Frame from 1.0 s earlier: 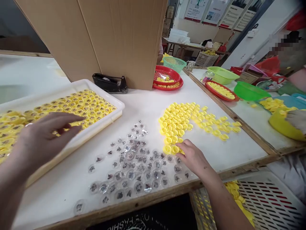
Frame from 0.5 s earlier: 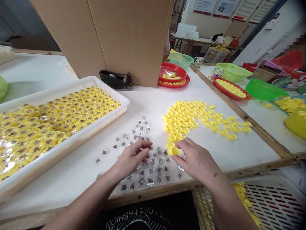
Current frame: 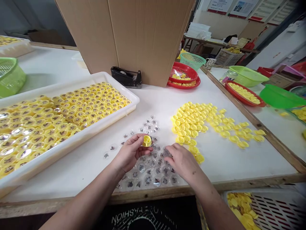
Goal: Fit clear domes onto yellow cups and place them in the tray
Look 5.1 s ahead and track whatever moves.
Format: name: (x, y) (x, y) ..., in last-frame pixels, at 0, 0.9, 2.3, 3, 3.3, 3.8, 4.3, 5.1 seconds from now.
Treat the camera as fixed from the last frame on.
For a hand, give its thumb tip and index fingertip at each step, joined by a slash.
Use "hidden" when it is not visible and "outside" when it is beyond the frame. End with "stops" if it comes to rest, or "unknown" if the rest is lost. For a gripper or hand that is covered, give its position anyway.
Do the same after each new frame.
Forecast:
yellow plastic cup: (147, 141) (147, 144) (148, 150) (150, 153) stops
clear printed dome: (166, 153) (162, 149) (151, 148) (153, 152) stops
left hand: (146, 138)/(147, 136) (145, 139)/(149, 137) (148, 142)/(151, 145) (149, 145)/(153, 149) (148, 146)/(153, 147) stops
right hand: (168, 156)/(167, 153) (162, 153)/(163, 147) (156, 151)/(147, 142) (156, 156)/(149, 147) (151, 157)/(150, 147) (158, 155)/(150, 145) (157, 154)/(150, 146) (153, 156)/(149, 147)

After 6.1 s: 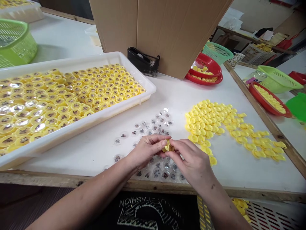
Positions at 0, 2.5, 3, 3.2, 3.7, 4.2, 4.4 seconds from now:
yellow plastic cup: (167, 146) hidden (53, 53) (61, 62) hidden hidden hidden
clear printed dome: (168, 146) hidden (52, 50) (61, 60) hidden hidden hidden
yellow plastic cup: hidden hidden hidden hidden (191, 126) (177, 132) (174, 130)
left hand: (168, 142)/(171, 139) (68, 68)/(64, 67) (64, 66)/(60, 63) unknown

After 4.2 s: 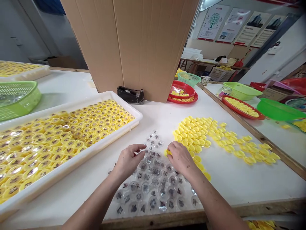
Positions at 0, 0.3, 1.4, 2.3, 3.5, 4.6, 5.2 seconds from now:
yellow plastic cup: (168, 153) (164, 151) (144, 152) (143, 155) (144, 154) (145, 154) (137, 149)
clear printed dome: hidden hidden (148, 148) (146, 154) (148, 155) (146, 155) (137, 148)
left hand: (144, 151)/(146, 148) (145, 150)/(146, 148) (141, 151)/(145, 146) (144, 155)/(146, 150) (145, 158)/(145, 149) (148, 159)/(146, 153) (141, 152)/(139, 144)
right hand: (171, 153)/(169, 153) (166, 153)/(164, 148) (150, 151)/(147, 145) (150, 157)/(142, 150) (149, 159)/(148, 152) (150, 158)/(149, 151) (152, 155)/(152, 149)

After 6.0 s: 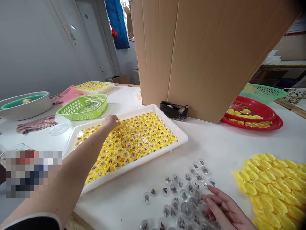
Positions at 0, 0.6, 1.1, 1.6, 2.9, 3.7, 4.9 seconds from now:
yellow plastic cup: hidden hidden hidden (237, 197) (187, 186) (194, 196) (190, 198)
clear printed dome: hidden hidden hidden hidden (212, 187) (200, 197) (196, 204)
left hand: (121, 124)/(118, 121) (121, 126)/(121, 123) (138, 137)/(137, 132) (188, 193)/(187, 187) (184, 181)/(188, 178) (191, 190)/(194, 191) (201, 209)/(201, 202)

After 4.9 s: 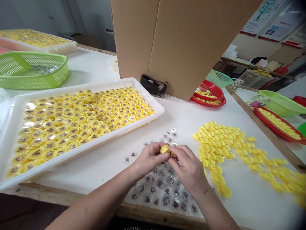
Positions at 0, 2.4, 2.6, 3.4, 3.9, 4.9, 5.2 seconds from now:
right hand: (172, 155)/(167, 149) (251, 201)/(246, 194) (250, 205)/(246, 197) (266, 218)/(262, 207) (259, 212)/(257, 205) (236, 202)/(233, 202) (234, 194)/(233, 189)

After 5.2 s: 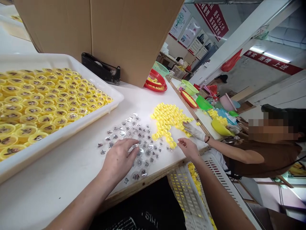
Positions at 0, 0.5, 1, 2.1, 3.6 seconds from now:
yellow plastic cup: (173, 145) (172, 148) (137, 145) (142, 146) (143, 154)
clear printed dome: hidden hidden (152, 150) (152, 140) (148, 152)
left hand: (137, 147)/(139, 143) (140, 147)/(140, 144) (137, 143)/(138, 138) (143, 141)/(143, 140) (142, 145)/(144, 149)
right hand: (178, 144)/(177, 142) (172, 149)/(170, 145) (151, 152)/(151, 144) (156, 139)/(152, 136) (151, 153)/(144, 150)

